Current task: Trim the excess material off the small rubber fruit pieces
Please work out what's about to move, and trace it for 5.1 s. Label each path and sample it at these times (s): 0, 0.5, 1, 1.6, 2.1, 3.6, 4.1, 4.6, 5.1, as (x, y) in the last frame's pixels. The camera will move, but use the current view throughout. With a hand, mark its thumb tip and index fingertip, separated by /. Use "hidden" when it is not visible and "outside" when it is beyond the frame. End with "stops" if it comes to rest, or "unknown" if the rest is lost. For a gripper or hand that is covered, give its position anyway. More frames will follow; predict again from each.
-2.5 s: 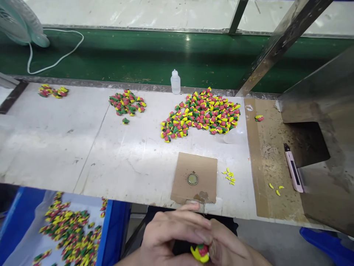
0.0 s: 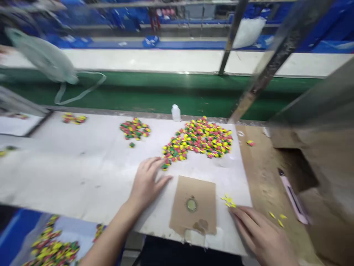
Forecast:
red, green and yellow rubber fruit cluster: (165, 167) (156, 166) stops
red, green and yellow rubber fruit cluster: (132, 145) (119, 148) (135, 172) (176, 235) (156, 210) (159, 242) (163, 241) (168, 244) (169, 242)
small yellow rubber banana: hidden hidden (229, 252) (208, 223) (197, 207) hidden (178, 246) stops
left hand: (166, 172)/(164, 164) (132, 146)/(132, 147) (173, 211)/(169, 207) outside/(202, 265) (164, 213)/(162, 205) (161, 262)/(164, 233) (167, 260)/(168, 234) outside/(170, 236) outside/(173, 234)
right hand: (241, 222)/(232, 215) (246, 221)/(241, 213) (229, 247)/(232, 235) (197, 255)/outside (202, 206)/(200, 207) unknown

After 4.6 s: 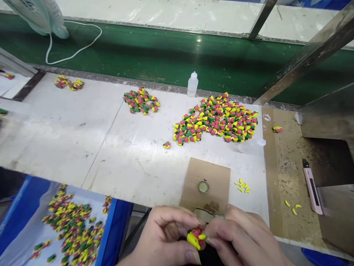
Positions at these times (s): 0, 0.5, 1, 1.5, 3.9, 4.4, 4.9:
red, green and yellow rubber fruit cluster: (195, 238) (196, 237) (197, 237) (198, 238) (213, 247) (176, 147) (175, 144)
left hand: outside/(193, 225) (207, 260)/(198, 225) (208, 262)/(200, 226) outside/(196, 222) outside/(238, 247) (172, 148)/(174, 143) (152, 107)/(147, 108)
right hand: (214, 231)/(206, 239) (216, 227)/(208, 237) (217, 234)/(211, 244) (216, 230)/(209, 239) (214, 251)/(193, 241) unknown

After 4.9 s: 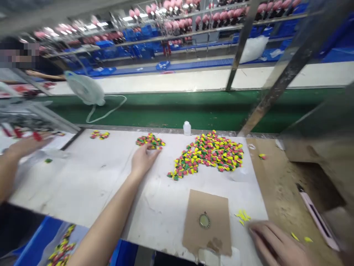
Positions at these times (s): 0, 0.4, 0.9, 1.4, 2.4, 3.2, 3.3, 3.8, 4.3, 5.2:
red, green and yellow rubber fruit cluster: hidden (145, 156) hidden hidden (173, 231) (155, 231) (158, 234) (166, 241) (185, 263) (188, 263)
small yellow rubber banana: hidden hidden outside (218, 252) (204, 221) (200, 222) (201, 222) (211, 232) (194, 265) (194, 263)
left hand: (156, 147)/(152, 148) (154, 154)/(149, 154) outside/(227, 255) outside (179, 240)/(180, 239) (155, 231)/(158, 218) (155, 234)/(157, 227) (168, 250)/(169, 226) outside/(180, 254) outside/(185, 254)
right hand: (255, 233)/(249, 229) (247, 225)/(240, 224) (230, 261)/outside outside (209, 221)/(207, 223) (205, 223)/(206, 227) (206, 222)/(206, 225) (214, 232)/(213, 239) (197, 262)/outside (199, 262)/outside

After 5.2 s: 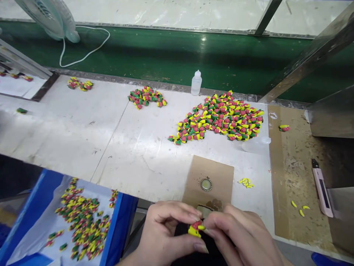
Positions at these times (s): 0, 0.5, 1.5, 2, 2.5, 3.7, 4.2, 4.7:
red, green and yellow rubber fruit cluster: (195, 228) (196, 232) (204, 250) (215, 249) (210, 258) (185, 176) (182, 151) (182, 151)
left hand: (208, 253)/(194, 222) (209, 264)/(195, 223) outside/(198, 223) outside/(240, 241) outside/(233, 264) (192, 181)/(190, 176) (148, 124)/(148, 119) (137, 102)/(134, 100)
right hand: (210, 229)/(206, 236) (217, 230)/(211, 239) (226, 265)/(203, 248) outside/(185, 252) (186, 252)/(181, 253) (257, 224)/(234, 219) unknown

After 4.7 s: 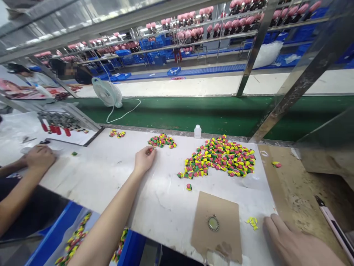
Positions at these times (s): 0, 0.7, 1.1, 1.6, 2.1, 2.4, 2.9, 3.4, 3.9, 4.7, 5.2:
red, green and yellow rubber fruit cluster: (150, 151) (172, 186) (207, 242) (201, 241) (196, 240) (193, 239) (182, 228) (179, 220) (178, 222) (192, 248) (193, 251)
small yellow rubber banana: hidden outside (224, 258) outside outside (217, 224) (211, 223) (210, 222) (209, 222) (196, 248) (197, 248)
left hand: (155, 145)/(153, 143) outside/(248, 264) (225, 265)/(230, 258) outside/(224, 259) outside/(228, 263) (198, 243)/(201, 228) (190, 233)/(188, 225) (179, 217)/(180, 203) (180, 223)/(181, 207) outside/(186, 235) outside/(188, 240)
right hand: (288, 238)/(264, 230) (242, 244)/(236, 264) outside outside (226, 259)/outside (222, 225)/(219, 229) (216, 220)/(215, 227) (217, 221)/(216, 226) (214, 222)/(213, 228) (202, 242)/(201, 258) (204, 243)/(203, 259)

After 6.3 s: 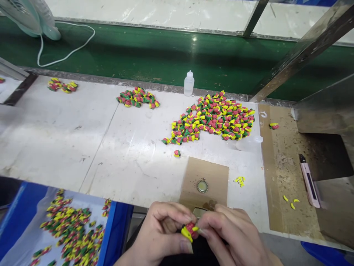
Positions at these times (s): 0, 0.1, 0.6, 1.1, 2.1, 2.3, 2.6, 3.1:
red, green and yellow rubber fruit cluster: (189, 231) (189, 230) (191, 229) (196, 238) outside outside (224, 265) outside
left hand: (190, 254)/(181, 220) (189, 252)/(181, 220) (190, 252)/(183, 215) (202, 265)/(190, 219) outside outside outside/(241, 264) outside
right hand: (205, 229)/(200, 238) (204, 228)/(200, 238) (203, 226)/(200, 237) (207, 241)/(196, 235) outside/(178, 259) (196, 253)/(177, 262) (216, 262)/outside outside

